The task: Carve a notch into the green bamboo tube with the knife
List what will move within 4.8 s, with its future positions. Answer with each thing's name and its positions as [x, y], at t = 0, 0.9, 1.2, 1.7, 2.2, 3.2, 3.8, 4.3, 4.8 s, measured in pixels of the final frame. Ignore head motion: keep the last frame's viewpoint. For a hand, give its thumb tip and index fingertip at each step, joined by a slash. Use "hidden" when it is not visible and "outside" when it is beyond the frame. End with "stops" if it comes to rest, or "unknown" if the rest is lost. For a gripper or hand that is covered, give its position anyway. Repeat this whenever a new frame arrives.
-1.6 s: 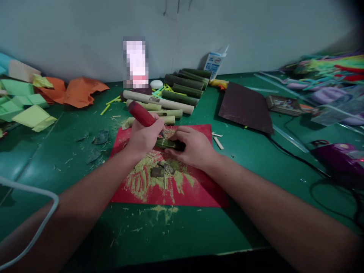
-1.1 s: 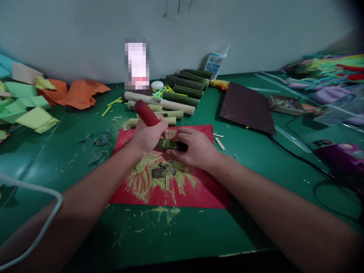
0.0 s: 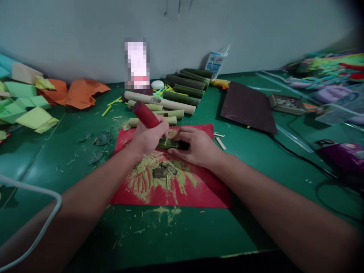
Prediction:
red-handled carving knife: [151, 121] [150, 123] [164, 129] [153, 121] [146, 121] [159, 127] [145, 124] [145, 124] [158, 124]
green bamboo tube: [169, 144] [169, 143] [178, 144] [170, 143] [167, 143] [176, 144] [164, 143] [164, 143] [173, 145]
left hand: [167, 127]/[164, 136] [167, 122]/[164, 132] [175, 128]/[168, 136] [167, 127]/[164, 135] [160, 121]/[158, 129] [174, 117]/[172, 132] [145, 108]/[147, 117] [143, 106]/[146, 116] [175, 117]/[172, 129]

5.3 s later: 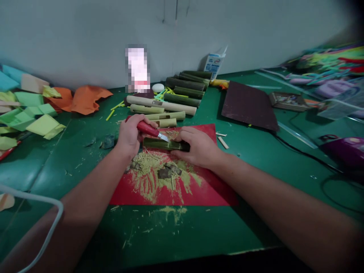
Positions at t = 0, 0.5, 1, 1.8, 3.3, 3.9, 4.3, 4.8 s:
red-handled carving knife: [147, 129] [149, 128] [154, 132] [153, 128] [156, 125] [156, 126] [158, 128] [158, 135]
green bamboo tube: [166, 145] [169, 145] [173, 145] [172, 145] [173, 142] [174, 145] [175, 145] [178, 145]
left hand: [145, 116]/[148, 122] [166, 120]/[163, 128] [172, 133]/[168, 142] [169, 132]/[167, 138] [178, 116]/[171, 136] [174, 122]/[172, 139] [176, 126]/[172, 140] [176, 133]/[172, 142]

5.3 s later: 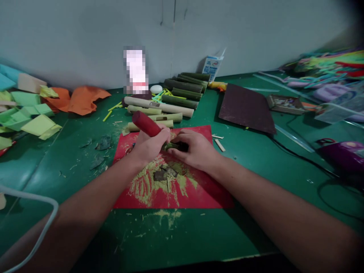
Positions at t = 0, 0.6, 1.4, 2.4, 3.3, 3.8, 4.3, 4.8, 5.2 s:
red-handled carving knife: [151, 128] [151, 128] [148, 128] [148, 126] [167, 124] [166, 128] [167, 126] stops
green bamboo tube: [172, 146] [170, 147] [167, 149] [164, 148] [170, 148] stops
left hand: [167, 133]/[165, 142] [169, 130]/[165, 140] [168, 133]/[165, 142] [169, 133]/[170, 136] [175, 141]/[173, 128] [173, 144]/[174, 133] [172, 141]/[172, 136] [172, 141]/[170, 139] [170, 141]/[169, 139]
right hand: [169, 149]/[169, 146] [169, 153]/[169, 145] [170, 156]/[172, 147] [174, 154]/[173, 146] stops

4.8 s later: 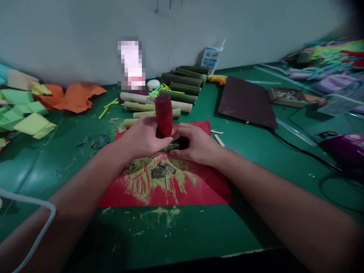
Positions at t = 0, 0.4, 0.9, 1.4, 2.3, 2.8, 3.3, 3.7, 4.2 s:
red-handled carving knife: [165, 121] [163, 121] [163, 122] [162, 122] [163, 122] [159, 121] [154, 119] stops
green bamboo tube: [172, 145] [170, 145] [171, 145] [171, 144] [171, 146] [163, 147] stops
left hand: [170, 138]/[169, 136] [168, 138]/[168, 136] [172, 138]/[170, 137] [171, 138]/[169, 135] [170, 139]/[168, 138] [169, 136]/[164, 137] [171, 130]/[162, 133] [170, 128]/[160, 136] [170, 126]/[156, 135]

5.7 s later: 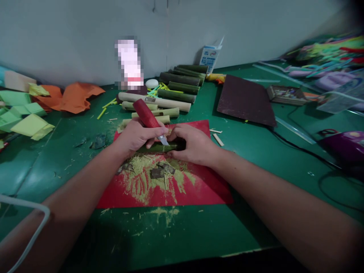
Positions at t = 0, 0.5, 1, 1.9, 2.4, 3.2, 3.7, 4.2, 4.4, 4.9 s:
red-handled carving knife: [150, 121] [141, 115] [143, 116] [144, 117] [144, 116] [151, 116] [152, 118] [150, 120] [144, 119] [148, 120]
left hand: [169, 130]/[163, 131] [158, 115]/[153, 124] [161, 118]/[156, 127] [161, 119]/[154, 127] [160, 119]/[153, 127] [168, 121]/[159, 127] [172, 125]/[161, 132] [171, 131]/[159, 138] [166, 124]/[159, 127] [168, 125]/[160, 128]
right hand: [170, 152]/[170, 145] [168, 147]/[169, 145] [168, 143]/[171, 147] [168, 146]/[167, 147] [170, 139]/[177, 143] [167, 153]/[167, 143] [165, 151]/[165, 147] [167, 147]/[167, 146] stops

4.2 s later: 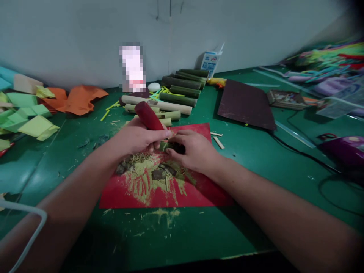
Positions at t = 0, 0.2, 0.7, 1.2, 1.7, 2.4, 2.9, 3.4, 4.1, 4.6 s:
red-handled carving knife: [152, 123] [147, 122] [151, 123] [152, 133] [147, 131] [146, 130] [149, 133] [147, 128] stops
left hand: [173, 133]/[161, 141] [168, 127]/[162, 129] [170, 127]/[162, 130] [174, 135]/[165, 138] [170, 132]/[167, 139] [168, 132]/[165, 138] [170, 135]/[164, 144] [166, 136]/[161, 144] [170, 131]/[164, 141] [168, 137]/[160, 144]

